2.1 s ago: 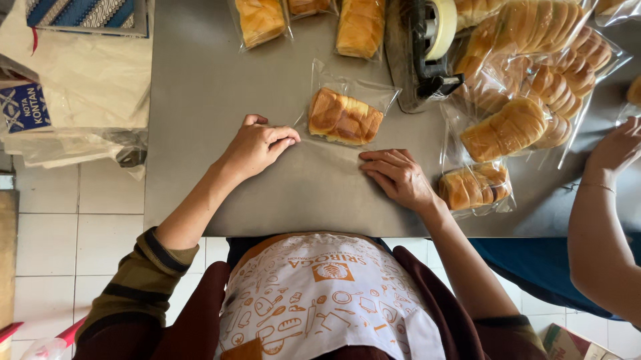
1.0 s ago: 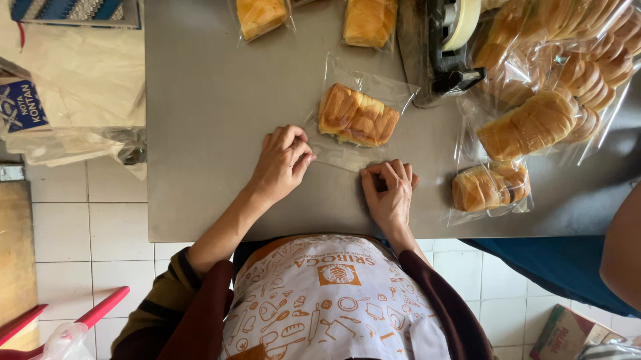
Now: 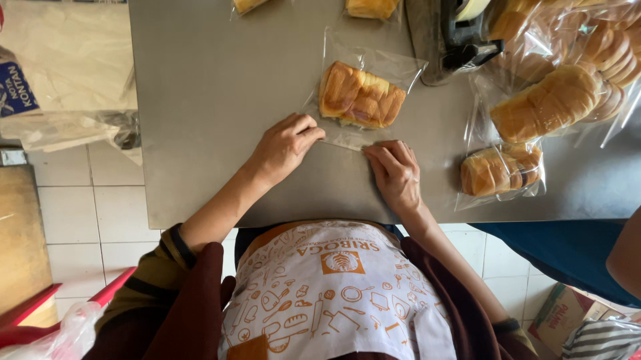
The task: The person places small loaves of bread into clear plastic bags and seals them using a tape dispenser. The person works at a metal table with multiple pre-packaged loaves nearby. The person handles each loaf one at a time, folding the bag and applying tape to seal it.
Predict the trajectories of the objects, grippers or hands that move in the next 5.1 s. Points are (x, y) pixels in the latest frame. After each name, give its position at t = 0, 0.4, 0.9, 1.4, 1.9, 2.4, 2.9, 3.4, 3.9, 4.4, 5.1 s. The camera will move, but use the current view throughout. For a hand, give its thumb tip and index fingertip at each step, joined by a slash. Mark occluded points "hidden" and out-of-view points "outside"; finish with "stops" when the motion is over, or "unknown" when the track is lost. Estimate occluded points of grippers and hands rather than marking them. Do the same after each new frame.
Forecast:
bagged golden bread loaf: (362, 96) (361, 98) (360, 98) (359, 97) (357, 89) (360, 89) (319, 103) (310, 110) (311, 118) (338, 135) (349, 207)
left hand: (320, 138)/(317, 139) (321, 131)/(309, 129) (312, 138)/(310, 130) (305, 126)/(308, 127) (316, 108)/(304, 111) (310, 110)/(303, 106) (276, 127)/(272, 130) (267, 139)/(269, 149) (263, 141)/(263, 150) (291, 158)/(287, 162) (302, 173)/(301, 169)
right hand: (368, 152)/(367, 153) (364, 143)/(376, 146) (367, 152)/(370, 146) (382, 139)/(377, 139) (378, 121)/(396, 128) (386, 125)/(385, 127) (416, 141)/(418, 143) (370, 142)/(375, 136) (357, 147)/(357, 145) (380, 169)/(382, 174) (407, 179)/(409, 174)

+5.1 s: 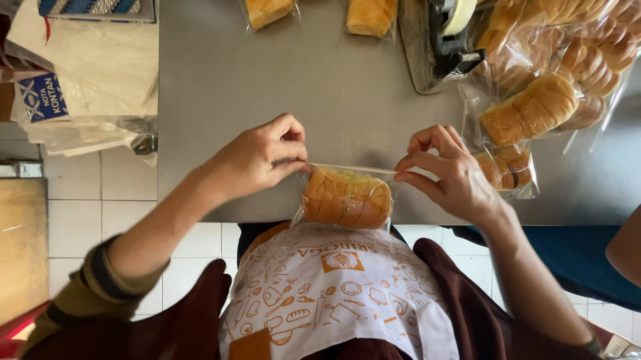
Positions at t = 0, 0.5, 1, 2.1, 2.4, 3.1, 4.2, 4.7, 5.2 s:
bagged golden bread loaf: (347, 197) (340, 201) (339, 185) (346, 157) (357, 158) (362, 159) (362, 159) (364, 156) (354, 156)
left hand: (304, 165)/(303, 162) (310, 194)/(317, 180) (317, 152)/(309, 155) (313, 154)/(311, 141) (351, 161)/(346, 158) (351, 154)/(345, 157) (351, 151)/(343, 155) (351, 147)/(342, 152) (338, 151)/(317, 141)
right hand: (399, 171)/(401, 166) (384, 193)/(387, 192) (377, 166)/(383, 163) (382, 167)/(385, 179) (385, 165)/(387, 177) (461, 41)/(457, 49) (350, 170)/(377, 153) (388, 151)/(400, 154) (396, 162)/(399, 174)

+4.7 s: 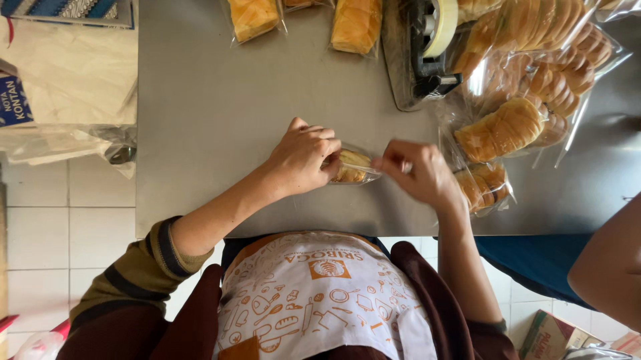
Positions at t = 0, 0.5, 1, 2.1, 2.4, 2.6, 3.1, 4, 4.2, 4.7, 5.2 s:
bagged golden bread loaf: (351, 166) (344, 165) (343, 163) (340, 168) (344, 165) (345, 162) (358, 78) outside stops
bagged bread loaf with dark filling: (483, 186) (483, 186) (483, 186) (483, 186) (483, 186) (483, 186) (483, 186) (367, 192) (298, 202) (309, 186) (323, 129)
left hand: (338, 159)/(329, 164) (326, 164)/(305, 152) (312, 144)/(301, 148) (315, 144)/(313, 142) (318, 150)/(316, 145) (318, 150)/(317, 145) (216, 117)/(233, 110) (237, 120)/(251, 114) (283, 151)/(290, 143) (268, 131)/(270, 129) (274, 186)/(288, 179)
right hand: (375, 163)/(386, 166) (382, 173)/(385, 184) (382, 178)/(388, 189) (380, 139)/(382, 127) (321, 170)/(323, 95) (375, 123)/(361, 104) (394, 94)/(405, 37) (380, 192)/(403, 188) (332, 174)/(331, 172) (352, 127)/(349, 129) (367, 196)/(363, 199)

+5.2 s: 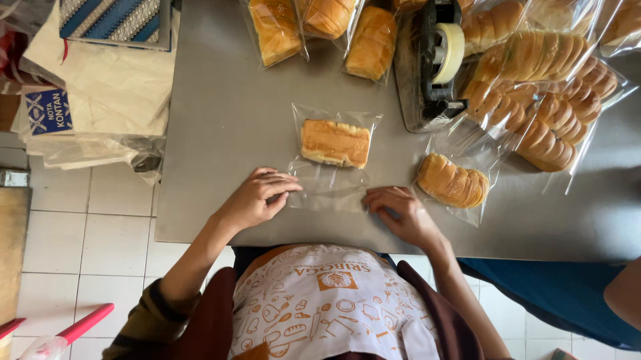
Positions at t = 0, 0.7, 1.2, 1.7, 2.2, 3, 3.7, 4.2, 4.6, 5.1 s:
bagged bread loaf with dark filling: (335, 143) (341, 148) (342, 160) (339, 150) (344, 147) (344, 127) (345, 124) (340, 130) stops
left hand: (286, 194)/(300, 189) (320, 112)/(332, 114) (328, 120)/(331, 112) (290, 161)/(271, 136) (309, 179)/(307, 177) (306, 199)/(315, 156) (307, 180)/(310, 148) (299, 169)/(307, 160) (303, 160)/(307, 158) (310, 176)/(310, 168)
right hand: (375, 209)/(372, 212) (376, 122)/(371, 131) (376, 126)/(374, 122) (385, 170)/(396, 150) (371, 176)/(368, 175) (359, 196)/(357, 158) (364, 170)/(367, 167) (368, 183)/(364, 161) (370, 174)/(368, 172) (350, 185)/(354, 176)

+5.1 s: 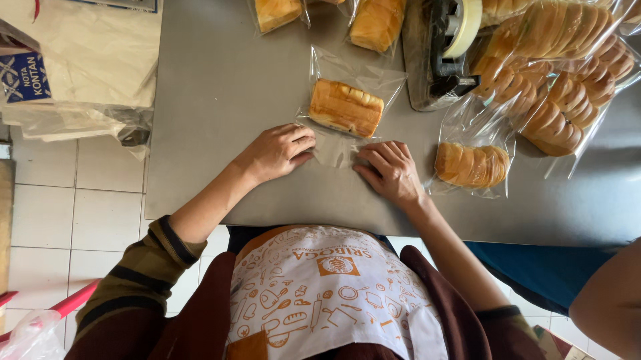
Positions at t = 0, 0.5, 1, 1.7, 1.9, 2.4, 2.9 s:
bagged bread loaf with dark filling: (346, 108) (345, 118) stops
left hand: (312, 155)/(312, 146) (310, 152)/(302, 155) (310, 160)/(313, 158) (308, 153)/(311, 155) (309, 149)/(305, 146) (301, 149)/(302, 148) (300, 140)/(304, 139)
right hand: (354, 165)/(358, 156) (355, 165)/(361, 170) (351, 166)/(347, 162) (359, 164)/(354, 163) (353, 159)/(357, 160) (368, 162)/(362, 161) (367, 152)/(369, 154)

